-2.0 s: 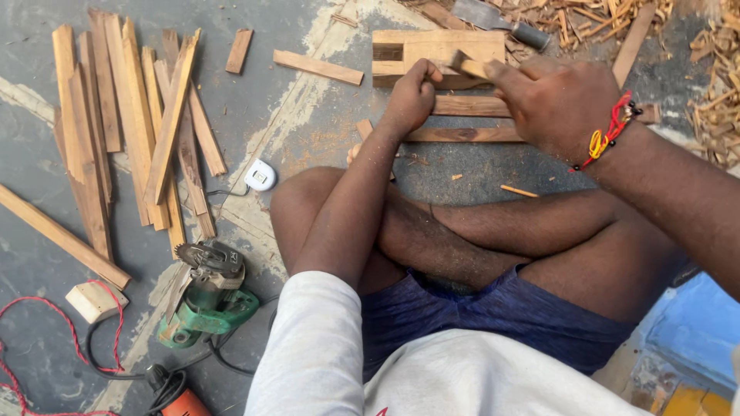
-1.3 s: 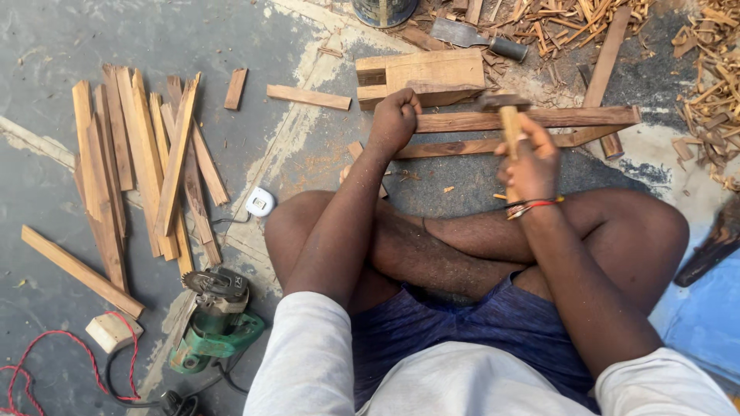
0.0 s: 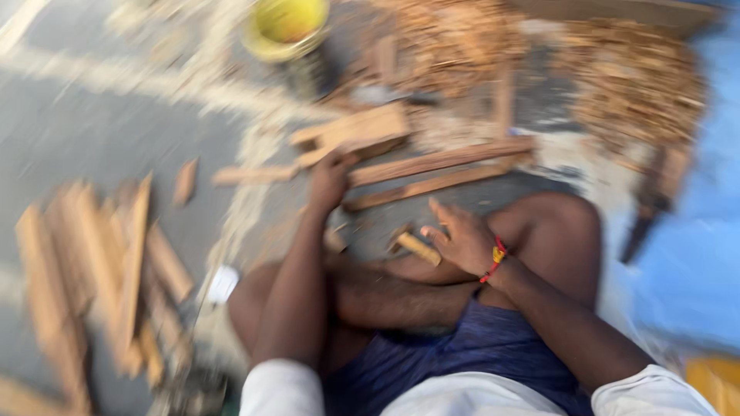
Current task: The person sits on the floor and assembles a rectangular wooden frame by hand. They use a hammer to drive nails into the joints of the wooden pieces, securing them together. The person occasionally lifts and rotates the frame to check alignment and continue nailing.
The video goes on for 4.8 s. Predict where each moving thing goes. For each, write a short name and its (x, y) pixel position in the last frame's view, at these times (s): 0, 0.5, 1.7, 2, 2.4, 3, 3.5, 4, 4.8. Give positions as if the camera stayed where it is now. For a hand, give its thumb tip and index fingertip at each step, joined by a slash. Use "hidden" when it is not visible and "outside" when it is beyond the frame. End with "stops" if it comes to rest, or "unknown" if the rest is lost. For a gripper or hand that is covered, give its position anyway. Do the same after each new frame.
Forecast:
rectangular wooden frame: (437, 173) (402, 159) (436, 161) stops
left hand: (346, 160)/(351, 162) (324, 159)/(336, 155) (350, 165)/(359, 163) (348, 165)/(358, 162) stops
right hand: (433, 230)/(440, 206) outside (368, 178)/(371, 164) (372, 172)/(374, 166) (374, 173)/(371, 162) (379, 175)/(371, 165) (376, 170)/(370, 163) (375, 170)/(376, 168) (376, 178)/(380, 168)

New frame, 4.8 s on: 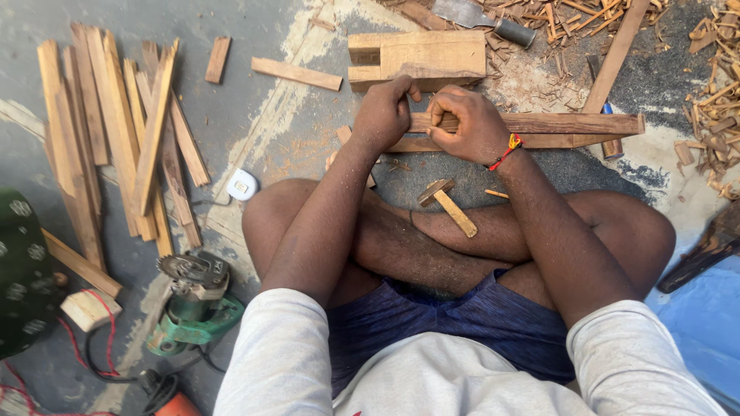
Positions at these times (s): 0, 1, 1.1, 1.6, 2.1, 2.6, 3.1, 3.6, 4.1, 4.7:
small wooden-handled hammer: (450, 207) (450, 207) (450, 207) (450, 207) (450, 207) (443, 199) (431, 139) (396, 121) (456, 110) (599, 158)
rectangular wooden frame: (516, 131) (518, 122) (515, 121) (516, 119) (518, 120) (507, 128) (498, 127) (486, 131) (470, 135) (448, 121)
left hand: (396, 100)/(412, 94) (395, 92)/(410, 86) (395, 91)/(409, 85) (396, 92)/(410, 85) (402, 94)/(409, 91) (394, 92)/(406, 92) (398, 92)/(412, 91) (409, 92)/(414, 88) (388, 92)/(398, 94) outside
right hand: (432, 131)/(442, 120) (427, 112)/(434, 103) (424, 114)/(432, 104) (418, 117)/(425, 96) (423, 119)/(418, 98) (438, 202)/(455, 199) (472, 164)/(462, 147) (438, 123)/(433, 108) (491, 120)/(483, 90) (590, 174)/(615, 122)

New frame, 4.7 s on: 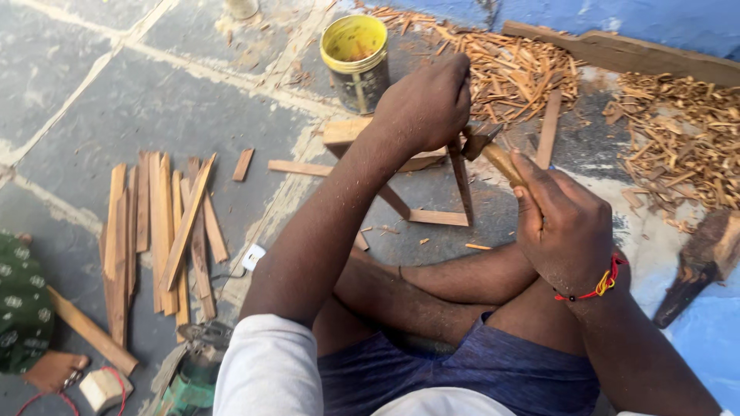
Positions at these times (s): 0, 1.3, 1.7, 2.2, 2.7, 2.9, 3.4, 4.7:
small wooden-handled hammer: (495, 156) (496, 168) (501, 154) (523, 143) (542, 175) (529, 187) (543, 190) (444, 194)
rectangular wooden frame: (428, 173) (434, 175) (438, 176) (435, 174) (441, 166) (447, 172) (441, 187) (462, 198)
left hand: (464, 80)/(458, 79) (461, 76)/(456, 71) (462, 71)/(454, 69) (453, 76)/(452, 68) (432, 76)/(422, 76) (392, 124)/(384, 115) (355, 158)/(353, 167) (383, 171)/(383, 173)
right hand: (520, 188)/(517, 150) (526, 206)/(512, 173) (527, 188)/(520, 153) (538, 186)/(533, 152) (554, 199)/(553, 184) (540, 202)/(535, 192) (548, 209)/(549, 197) (446, 210)/(451, 191)

